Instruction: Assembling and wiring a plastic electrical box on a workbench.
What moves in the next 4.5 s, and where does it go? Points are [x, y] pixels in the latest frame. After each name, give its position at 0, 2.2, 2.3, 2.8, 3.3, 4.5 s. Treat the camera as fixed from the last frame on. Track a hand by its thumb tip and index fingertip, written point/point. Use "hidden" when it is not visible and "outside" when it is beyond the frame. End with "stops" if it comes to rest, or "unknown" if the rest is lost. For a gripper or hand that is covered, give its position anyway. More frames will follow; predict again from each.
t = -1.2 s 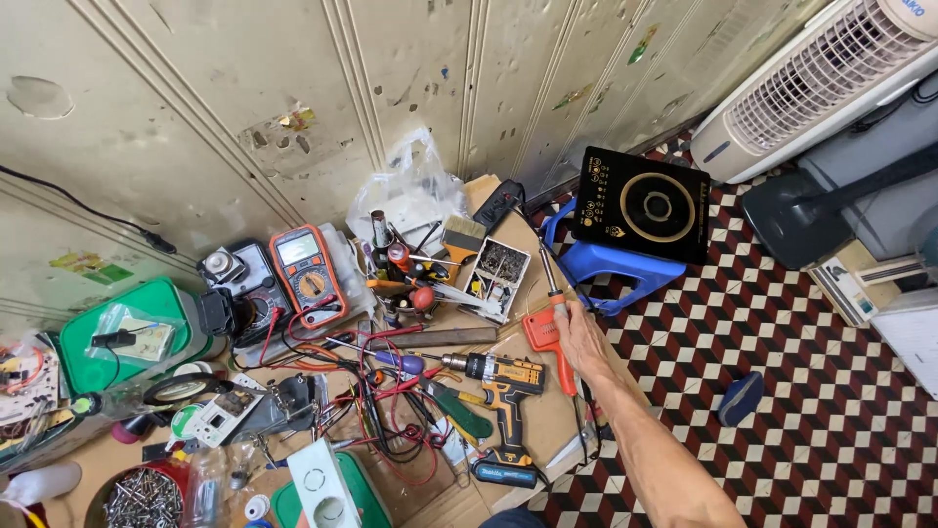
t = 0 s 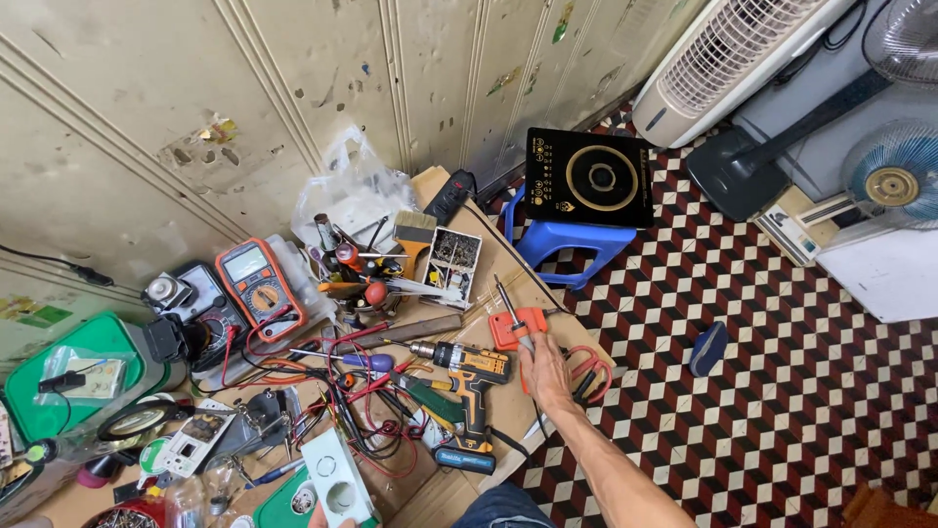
pale green plastic electrical box: [336, 478] [327, 494] [320, 498] outside outside outside
white cylindrical lamp socket: [303, 500] [303, 500] [303, 500] [303, 500] [303, 500] outside
left hand: [352, 508]/[343, 469] [340, 521]/[338, 487] [336, 527]/[330, 496] outside outside outside
right hand: [522, 348]/[532, 336] [590, 288]/[591, 270] [591, 310]/[591, 294] [503, 429]/[498, 411] [362, 527]/[367, 487] outside

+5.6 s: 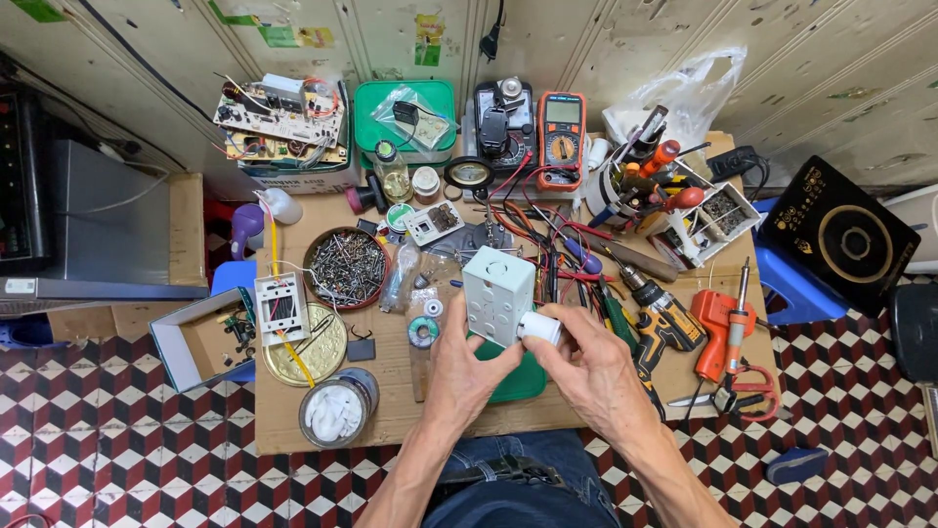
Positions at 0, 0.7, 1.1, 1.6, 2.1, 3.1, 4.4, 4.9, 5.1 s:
pale green plastic electrical box: [498, 295] [486, 298] [502, 320] [496, 331] [491, 340] [490, 327] [586, 293] [539, 292] [526, 293]
orange and grey soldering iron: [737, 318] [737, 318] [737, 318] [737, 318] [737, 318] [737, 318] [742, 332] [656, 359] [649, 343]
white cylindrical lamp socket: [539, 329] [541, 319] [548, 327] [541, 325] [530, 345] [522, 337] hidden hidden hidden
left hand: [522, 344]/[486, 287] [500, 342]/[473, 282] [476, 297]/[478, 295] [526, 342]/[507, 288] [517, 363]/[497, 276] [482, 324]/[495, 283] [558, 249]/[588, 258] [501, 254]/[539, 256] [487, 254]/[527, 258]
right hand: [531, 347]/[541, 312] [533, 336]/[544, 304] [549, 348]/[551, 311] [542, 350]/[549, 302] [537, 368]/[543, 321] [517, 343]/[531, 321] [753, 353]/[738, 356] [669, 387]/[677, 344] [657, 370]/[671, 327]

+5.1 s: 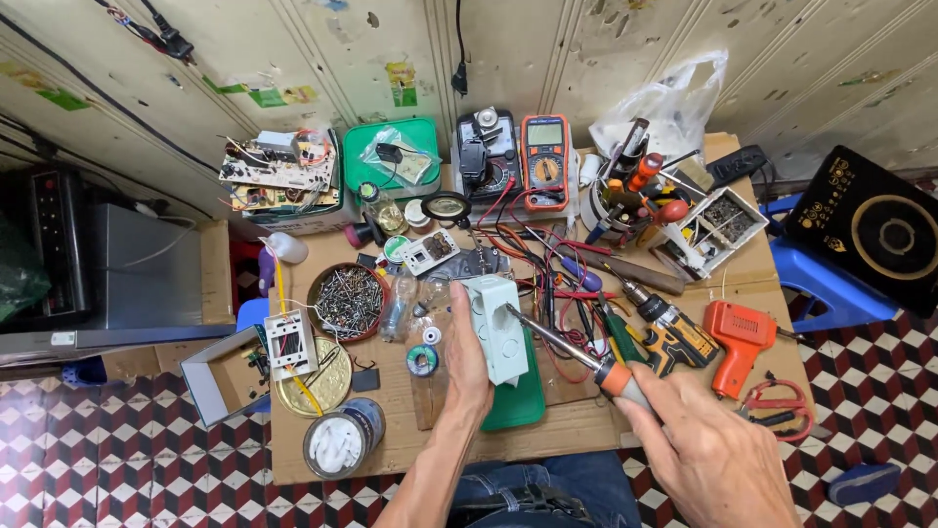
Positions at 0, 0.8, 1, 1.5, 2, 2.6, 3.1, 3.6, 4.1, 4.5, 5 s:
pale green plastic electrical box: [495, 327] [510, 344] [514, 350] [518, 355] [521, 351] [518, 341] [518, 338] [524, 341] [528, 347] [531, 346] [525, 339]
orange and grey soldering iron: [614, 377] [611, 392] [620, 397] [645, 409] [646, 419] [646, 406] [654, 402] [670, 399] [683, 406] [687, 414] [690, 421]
left hand: [450, 291]/[498, 291] [481, 297]/[506, 333] [487, 302]/[510, 339] [488, 304]/[523, 332] [490, 301]/[505, 350] [540, 354]/[512, 308] [528, 350]/[517, 316] [530, 350]/[524, 314] [541, 362]/[522, 313] [548, 366]/[523, 316] [534, 350]/[523, 313]
right hand: [619, 406]/[634, 360] [629, 408]/[649, 376] [635, 407]/[653, 384] [645, 415]/[662, 397] [644, 416]/[661, 398] [643, 400]/[658, 371] [648, 400]/[663, 368] [658, 406]/[670, 376] [663, 407]/[678, 378] [672, 416]/[686, 374] [665, 415]/[687, 386]

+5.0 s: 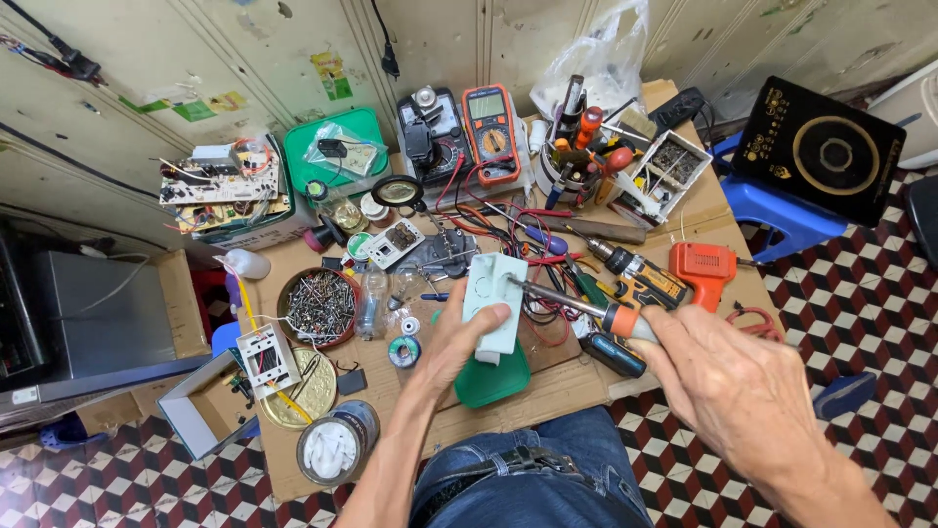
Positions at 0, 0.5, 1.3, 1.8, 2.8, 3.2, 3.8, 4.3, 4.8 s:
pale green plastic electrical box: [492, 302] [483, 277] [494, 275] [511, 262] stops
orange and grey soldering iron: [620, 320] [587, 353] [560, 361] [563, 368] [563, 363] [560, 361] [554, 362] stops
left hand: [501, 310]/[487, 278] [499, 302]/[479, 262] [528, 303]/[490, 257] [550, 285]/[538, 262] [554, 282]/[541, 263] [554, 281]/[541, 261] [550, 284]/[535, 259] stops
right hand: [632, 347]/[648, 316] [599, 381]/[600, 362] [575, 358]/[584, 413] [585, 379]/[592, 432] [588, 373]/[594, 428] [584, 370]/[589, 427] [581, 371]/[541, 391] [578, 375]/[537, 393] [578, 373]/[534, 388]

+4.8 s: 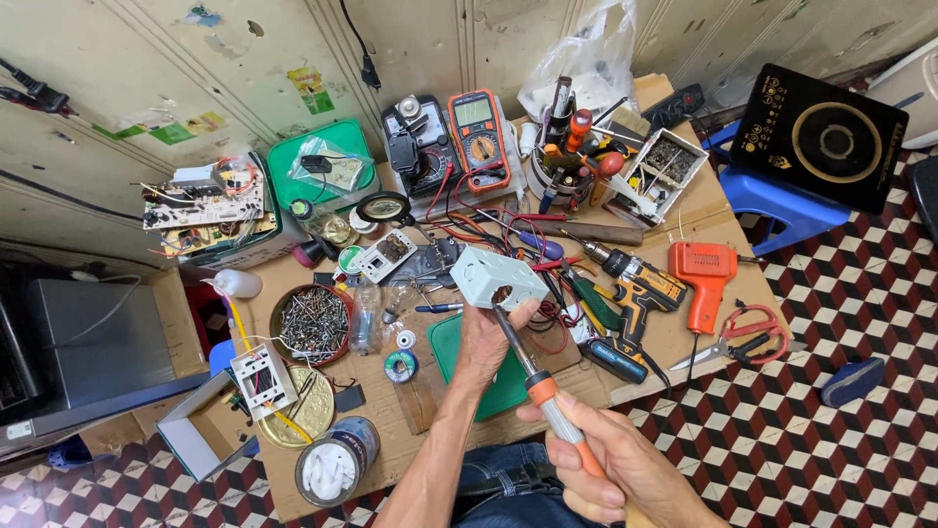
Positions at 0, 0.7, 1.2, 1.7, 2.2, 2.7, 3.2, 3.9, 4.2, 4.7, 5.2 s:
pale green plastic electrical box: [498, 280] [476, 298] [483, 310] [480, 317] [481, 325] [467, 323] [463, 325] [470, 329] stops
orange and grey soldering iron: [541, 389] [603, 342] [617, 272] [616, 275] [613, 277] [623, 266] [603, 283] stops
left hand: [537, 307]/[520, 277] [492, 325]/[468, 282] [502, 338]/[455, 308] [491, 345]/[458, 311] [493, 354]/[457, 314] [476, 351]/[443, 318] [476, 357]/[435, 322] [487, 361]/[444, 321] stops
right hand: [569, 399]/[525, 416] [616, 360]/[612, 345] [632, 285]/[623, 272] [630, 286]/[620, 266] [628, 294]/[617, 266] [638, 285]/[625, 254] [620, 301]/[611, 272] [632, 302]/[615, 271] [633, 304]/[614, 273] [622, 306]/[606, 273] [632, 304]/[611, 270]

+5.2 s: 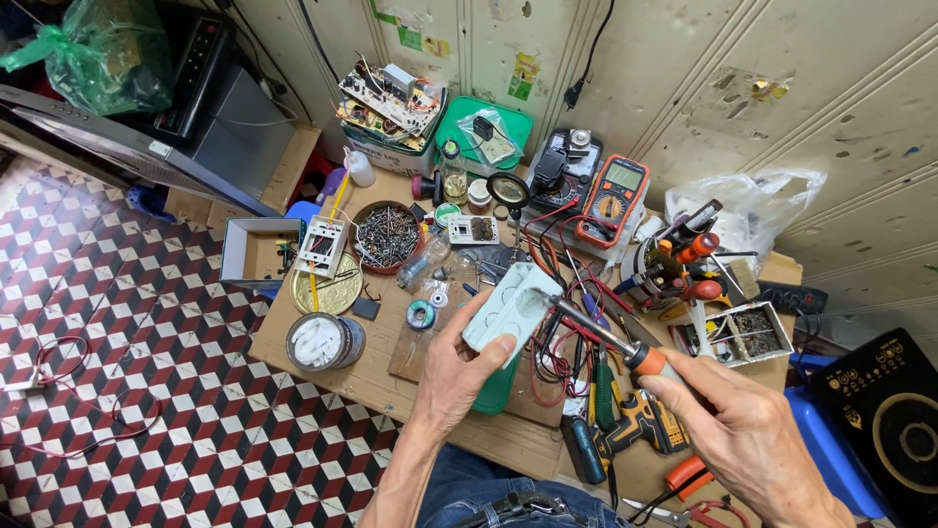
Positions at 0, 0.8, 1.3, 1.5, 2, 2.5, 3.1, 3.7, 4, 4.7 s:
pale green plastic electrical box: [511, 314] [498, 321] [493, 332] [493, 334] [498, 339] [499, 347] [505, 354] [508, 361] [509, 365] [507, 341]
orange and grey soldering iron: [648, 361] [622, 377] [619, 358] [619, 356] [621, 357] [623, 360] [626, 363] [625, 370] [623, 374] [645, 406]
left hand: [509, 343]/[494, 295] [492, 334]/[475, 313] [497, 344]/[464, 318] [498, 345]/[463, 322] [505, 353]/[464, 324] [505, 358]/[464, 329] [511, 365]/[467, 335] [513, 370]/[472, 344] [515, 374]/[474, 345] [493, 361]/[488, 339]
right hand: [656, 389]/[658, 352] [625, 398]/[643, 376] [629, 386]/[636, 356] [632, 384]/[639, 354] [641, 384]/[639, 343] [656, 390]/[634, 337] [658, 389]/[642, 344] [672, 394]/[633, 340] [676, 400]/[630, 343] [647, 421]/[660, 393]

